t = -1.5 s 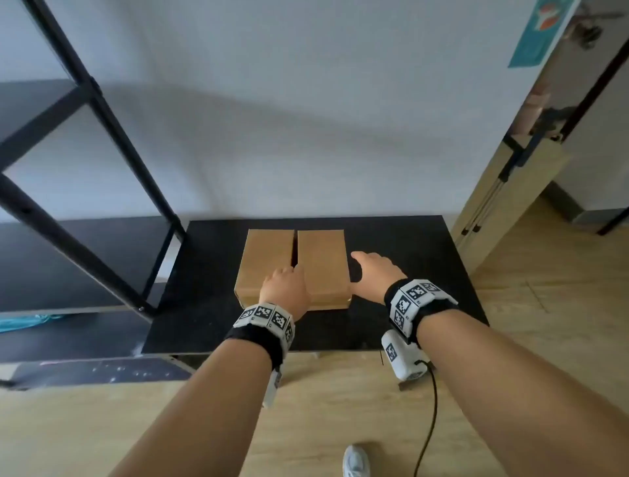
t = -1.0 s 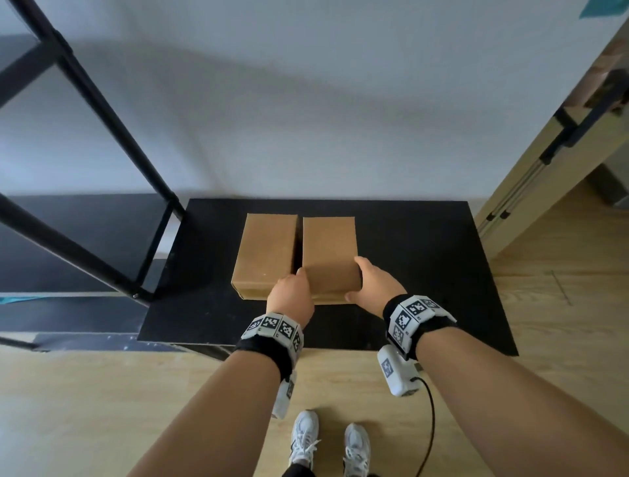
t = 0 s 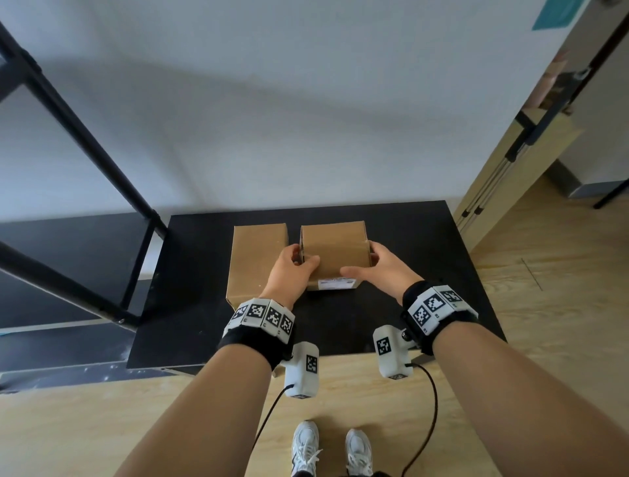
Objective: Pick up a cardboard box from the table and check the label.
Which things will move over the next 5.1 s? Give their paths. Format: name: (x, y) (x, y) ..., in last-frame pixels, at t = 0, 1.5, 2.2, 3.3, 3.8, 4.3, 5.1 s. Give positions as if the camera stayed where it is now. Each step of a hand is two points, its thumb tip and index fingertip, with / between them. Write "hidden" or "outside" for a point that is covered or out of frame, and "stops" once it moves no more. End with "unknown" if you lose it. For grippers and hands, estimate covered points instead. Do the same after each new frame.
brown cardboard box with shipping label: (335, 255) (348, 277) (348, 155) (387, 24) (379, 18) (370, 42) outside
left hand: (317, 254)/(299, 243) (335, 279)/(324, 282) (303, 176)/(303, 164) (296, 123)/(275, 61) (289, 87)/(279, 55) (287, 90)/(283, 75) outside
right hand: (339, 270)/(356, 244) (363, 273)/(367, 272) (397, 159)/(391, 150) (476, 75)/(458, 30) (473, 49)/(449, 34) (454, 63)/(435, 53) (29, 238)/(25, 204)

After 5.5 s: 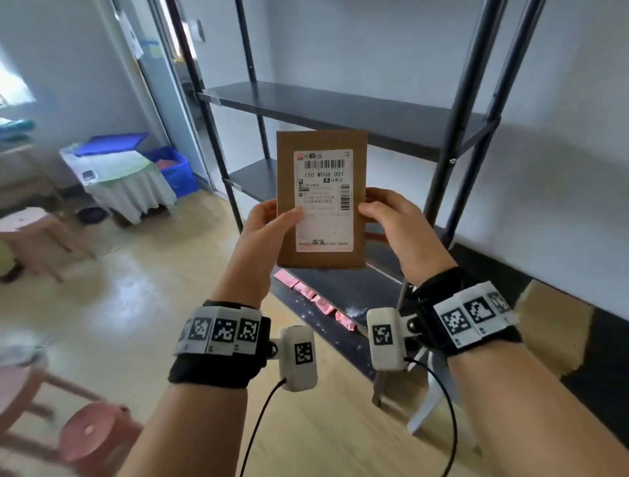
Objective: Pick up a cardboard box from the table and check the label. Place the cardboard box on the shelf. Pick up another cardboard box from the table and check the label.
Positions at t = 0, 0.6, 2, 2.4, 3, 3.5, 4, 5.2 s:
brown cardboard box with shipping label: (321, 199) (196, 185) (209, 86) (232, 74) (242, 80) (237, 79) (237, 79) hidden
left hand: (298, 207)/(291, 203) (165, 186)/(165, 183) (172, 74)/(173, 76) (197, 55)/(201, 62) (203, 53)/(206, 54) (208, 61)/(218, 52) (249, 108)/(262, 103) (458, 267)/(475, 267)
right hand: (362, 202)/(353, 192) (206, 166)/(198, 171) (192, 66)/(201, 75) (213, 51)/(219, 63) (217, 50)/(228, 66) (219, 65)/(232, 64) (256, 118)/(273, 117) (468, 293)/(487, 301)

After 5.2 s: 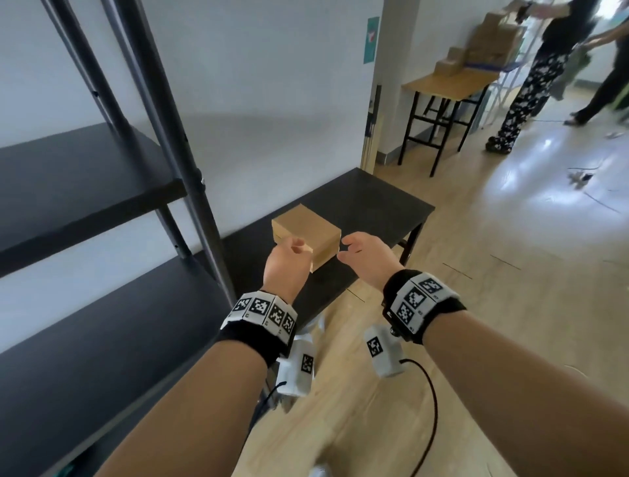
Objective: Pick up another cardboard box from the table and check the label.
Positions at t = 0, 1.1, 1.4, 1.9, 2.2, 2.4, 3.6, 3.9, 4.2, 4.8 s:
brown cardboard box with shipping label: (308, 233) (307, 233) (303, 236) (303, 242) (302, 245) (303, 243) (306, 257) (315, 261) (311, 256) (308, 256)
left hand: (305, 250)/(302, 239) (307, 243)/(290, 247) (305, 249)/(292, 246) (307, 256)/(290, 252) (300, 239)/(286, 246) (301, 243)/(288, 245) (307, 259)/(287, 273) (301, 272)/(285, 246) (317, 268)/(296, 248) (306, 255)/(285, 257)
right hand: (341, 253)/(343, 245) (325, 221)/(323, 221) (325, 218)/(320, 221) (321, 221)/(321, 218) (320, 223)/(316, 232) (321, 219)/(326, 232) (317, 244)/(316, 239) (325, 246)/(310, 242) (317, 235)/(310, 220) (318, 240)/(313, 223)

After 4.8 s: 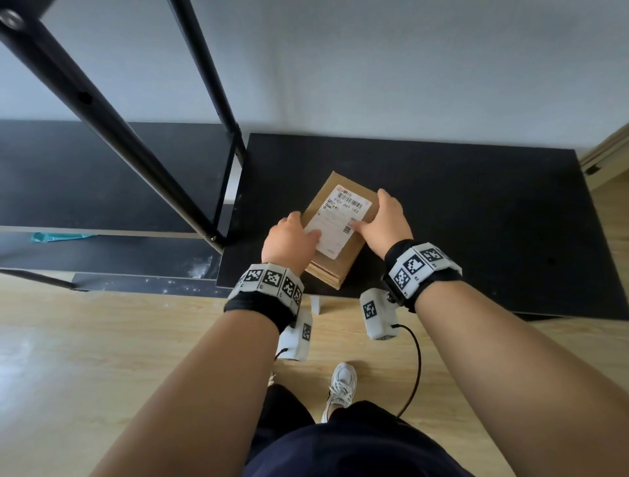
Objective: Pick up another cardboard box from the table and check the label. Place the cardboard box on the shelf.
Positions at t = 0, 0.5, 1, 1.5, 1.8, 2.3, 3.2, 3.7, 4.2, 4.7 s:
brown cardboard box with shipping label: (336, 228) (337, 213) (340, 162) (344, 153) (346, 148) (347, 152) (346, 159) (273, 232) outside outside
left hand: (316, 229)/(299, 211) (311, 215)/(301, 217) (305, 182)/(295, 164) (305, 173)/(302, 151) (308, 160)/(305, 145) (307, 154)/(309, 151) (314, 167)/(302, 153) (241, 247)/(231, 222) outside outside
right hand: (351, 222)/(375, 193) (362, 210)/(361, 208) (381, 180)/(374, 158) (386, 173)/(378, 147) (391, 166)/(380, 146) (394, 159)/(381, 152) (383, 170)/(383, 158) (307, 237)/(314, 205) (13, 421)/(33, 369) outside

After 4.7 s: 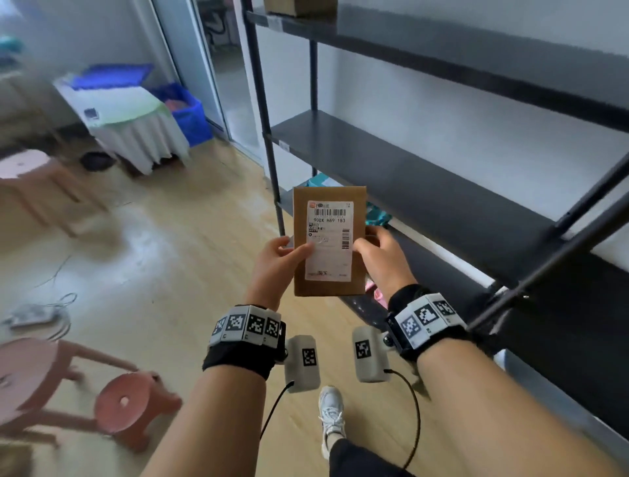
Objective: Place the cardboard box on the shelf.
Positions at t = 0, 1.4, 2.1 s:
brown cardboard box with shipping label: (330, 240) (273, 118) (309, 111)
left hand: (312, 244)/(300, 239) (258, 123)/(264, 121) (291, 116)/(295, 116)
right hand: (354, 239)/(354, 228) (274, 122)/(281, 127) (307, 118)/(318, 120)

